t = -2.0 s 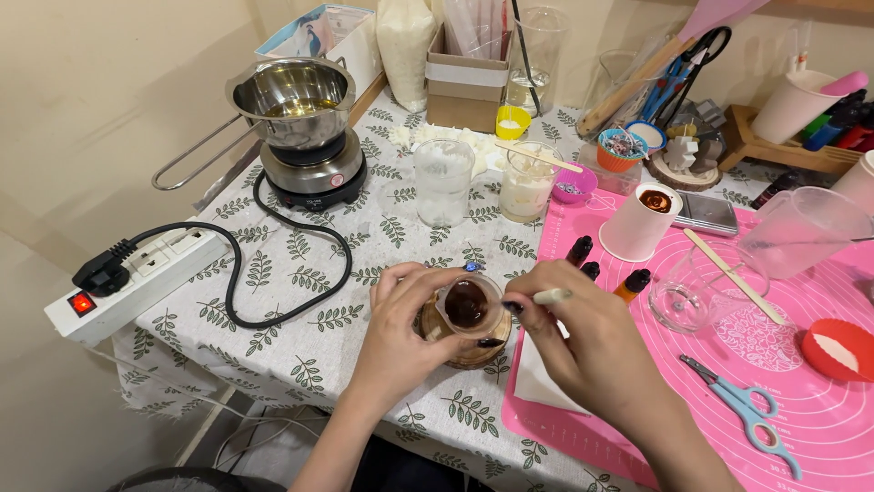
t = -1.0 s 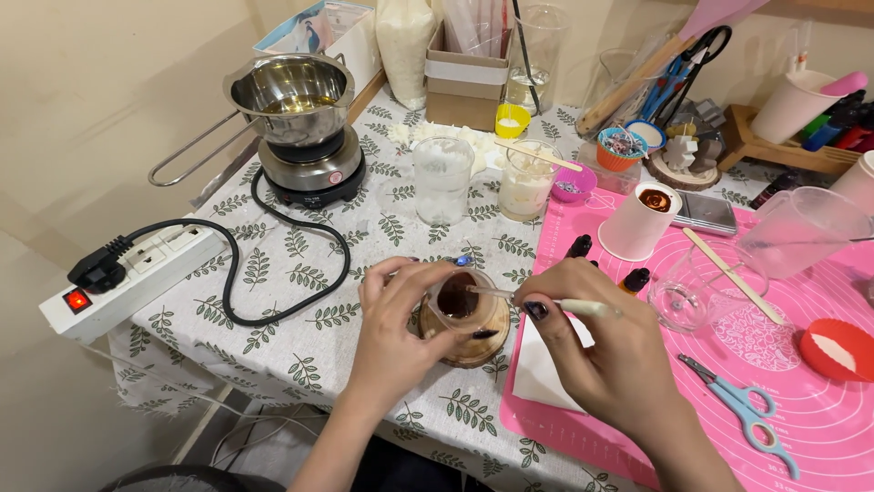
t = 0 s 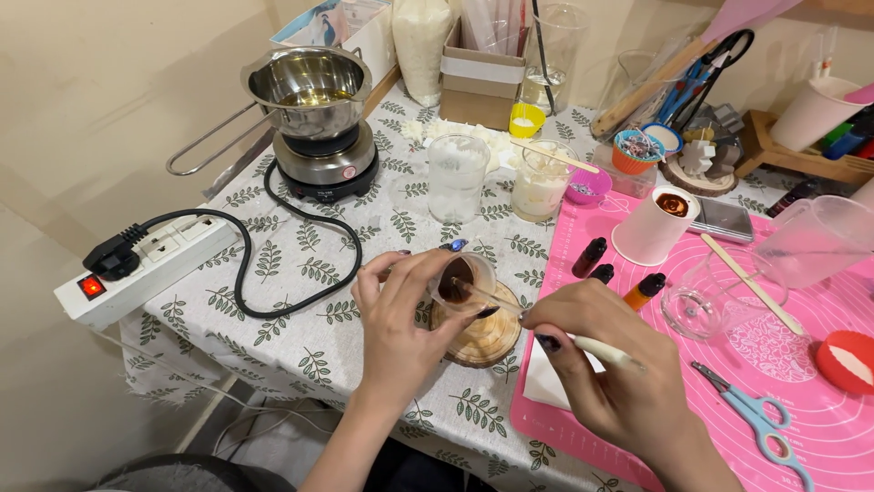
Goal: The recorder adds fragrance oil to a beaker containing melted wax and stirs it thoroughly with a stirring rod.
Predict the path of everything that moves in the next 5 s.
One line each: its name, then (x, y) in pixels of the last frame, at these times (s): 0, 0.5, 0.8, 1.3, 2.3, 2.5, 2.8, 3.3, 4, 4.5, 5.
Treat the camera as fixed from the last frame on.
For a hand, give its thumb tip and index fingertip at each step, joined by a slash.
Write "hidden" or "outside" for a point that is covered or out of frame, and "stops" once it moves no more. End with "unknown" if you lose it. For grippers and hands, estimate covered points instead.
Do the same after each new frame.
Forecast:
glass stirring rod with white end: (544, 324) (549, 312) (545, 310) (545, 313) (530, 311) (545, 310) (548, 311) (542, 308) (540, 294) (531, 307) (532, 306)
right hand: (544, 327)/(541, 316) (554, 315)/(551, 313) (551, 318)/(546, 315) (548, 321)/(545, 316) (540, 318)/(538, 312) (542, 314)/(543, 310) (559, 309)/(555, 312) (540, 312)/(536, 308) (543, 300)/(552, 296) (535, 311)/(535, 307) (533, 318)/(532, 316)

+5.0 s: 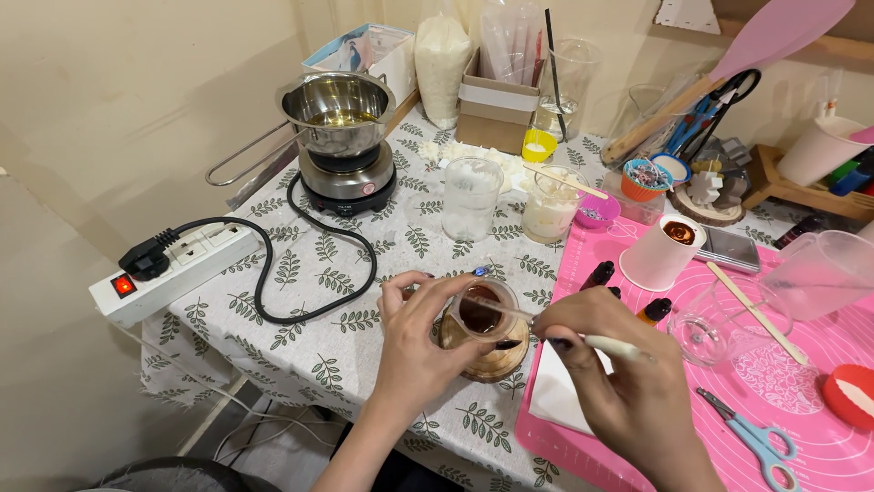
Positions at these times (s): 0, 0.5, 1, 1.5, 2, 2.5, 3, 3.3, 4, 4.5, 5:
small glass beaker of brown wax: (482, 312) (483, 311) (484, 313) (480, 309) (479, 297) (465, 180) (448, 44) (449, 26) (464, 23) (471, 42) (474, 63)
glass stirring rod with white end: (546, 323) (539, 343) (537, 336) (528, 333) (539, 328) (548, 228) (564, 54) (592, 28) (675, 12) (717, 27) (702, 23)
left hand: (495, 344)/(473, 284) (490, 345)/(472, 285) (493, 344)/(474, 285) (496, 342)/(472, 283) (492, 330)/(470, 269) (495, 221)/(462, 134) (478, 109)/outside (479, 84)/outside (496, 68)/outside (497, 93)/outside (500, 112)/(468, 13)
right hand: (547, 334)/(546, 332) (545, 351)/(540, 345) (540, 343)/(539, 335) (535, 345)/(530, 337) (542, 332)/(534, 324) (561, 248)/(543, 229) (599, 77)/(568, 52) (635, 34)/(603, 27) outside/(689, 26) outside/(738, 39) outside/(717, 43)

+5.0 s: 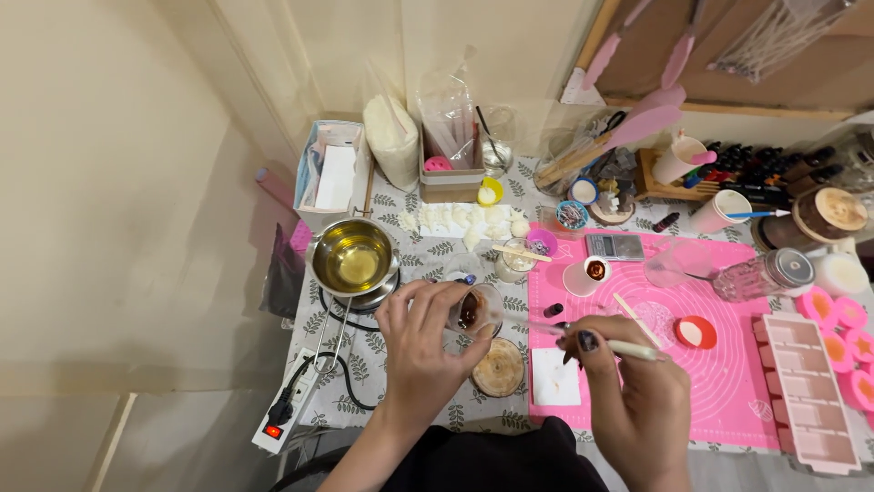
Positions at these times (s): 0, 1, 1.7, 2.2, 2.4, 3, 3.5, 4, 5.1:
small glass beaker of brown wax: (474, 312) (472, 313) (475, 313) (474, 314) (476, 314) (480, 320) (477, 320) (479, 306) (398, 291)
glass stirring rod with white end: (571, 335) (565, 342) (559, 353) (573, 341) (557, 318) (532, 300) (509, 286) (509, 236) (476, 131)
left hand: (492, 330)/(465, 290) (487, 335)/(460, 295) (487, 335)/(460, 295) (492, 334)/(462, 296) (493, 335)/(462, 292) (490, 349)/(469, 292) (480, 358)/(472, 290) (477, 321)/(482, 266) (342, 248)/(444, 231)
right hand: (591, 336)/(577, 338) (596, 340)/(580, 339) (589, 354)/(568, 354) (591, 345)/(578, 342) (579, 328)/(567, 320) (552, 313)/(545, 296) (519, 298)/(508, 285) (504, 220)/(510, 218) (474, 38)/(453, 96)

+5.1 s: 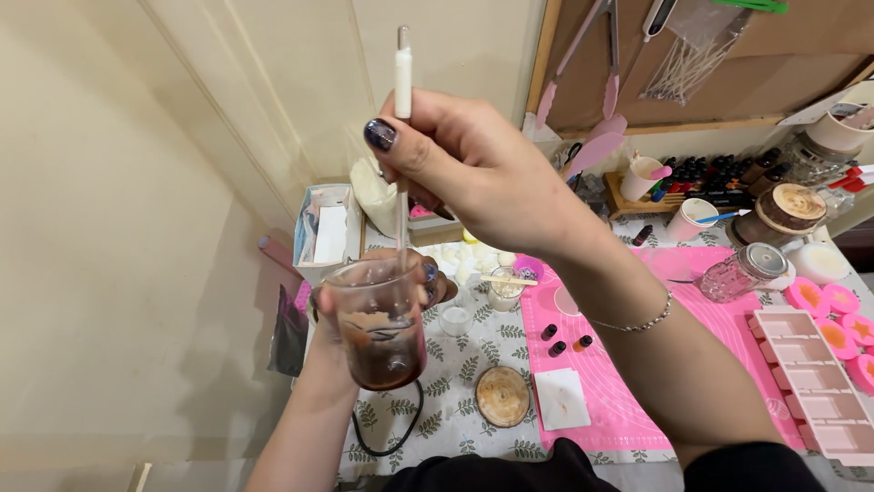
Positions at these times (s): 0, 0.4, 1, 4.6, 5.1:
small glass beaker of brown wax: (378, 325) (386, 327) (464, 326) hidden hidden
glass stirring rod with white end: (402, 191) (399, 197) (492, 288) hidden hidden
left hand: (324, 294)/(416, 269) (329, 300)/(417, 266) (472, 364)/(465, 301) unknown
right hand: (384, 132)/(384, 168) (390, 143)/(391, 185) (493, 278)/(488, 271) (694, 158)/(696, 146) (775, 118)/(763, 109)

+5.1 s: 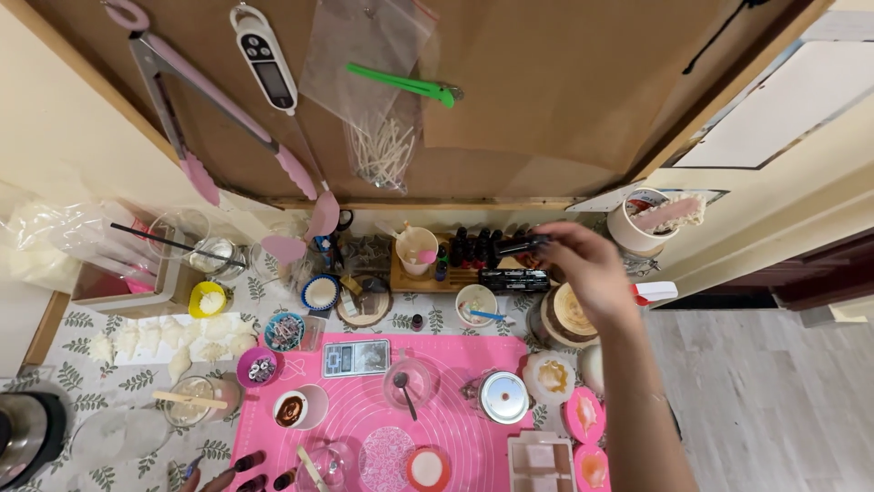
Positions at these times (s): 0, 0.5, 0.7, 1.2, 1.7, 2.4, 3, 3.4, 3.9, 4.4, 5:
dark fragrance bottle with violet-blue label: (520, 245) (533, 341) (523, 308) (515, 239) hidden hidden hidden hidden hidden hidden hidden
fragrance bottle with black label: hidden hidden hidden hidden hidden hidden hidden hidden hidden (396, 361) (374, 365)
right hand: (549, 249)/(542, 231) (591, 332)/(599, 325) (574, 293)/(567, 276) (518, 241)/(513, 231) (537, 223)/(536, 215) (585, 240)/(573, 223) (591, 224)/(583, 209) (514, 234)/(512, 221) (518, 226)/(512, 216) (427, 304)/(420, 305) (461, 224)/(472, 217)

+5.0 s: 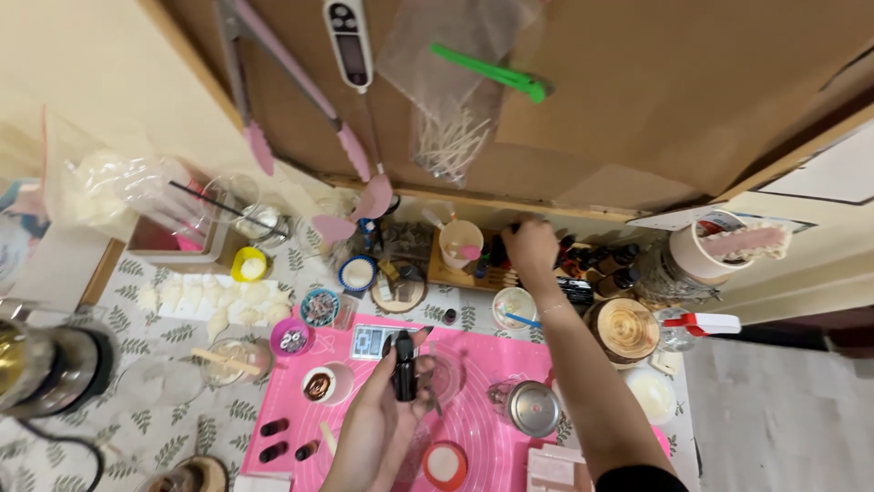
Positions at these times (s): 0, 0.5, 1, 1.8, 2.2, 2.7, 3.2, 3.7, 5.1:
fragrance bottle with black label: (404, 368) (404, 385) (402, 440) (390, 460) (388, 462) (378, 460) (373, 450) (371, 425) (385, 409)
fragrance bottle with blue label: hidden (496, 339) (470, 416) (427, 439) (425, 440) (415, 452) (400, 456) (385, 455) (403, 426)
left hand: (387, 352)/(420, 338) (387, 369)/(435, 348) (378, 423)/(428, 380) (369, 463)/(369, 375) (341, 456)/(366, 377) (340, 453)/(364, 383) (349, 437)/(390, 382) (369, 429)/(391, 385) (368, 390)/(402, 355)
right hand: (506, 230)/(518, 224) (533, 332)/(516, 311) (502, 392)/(473, 369) (441, 421)/(421, 384) (427, 419)/(415, 385) (424, 428)/(402, 391) (415, 443)/(394, 397) (533, 275)/(536, 262) (517, 288)/(504, 266)

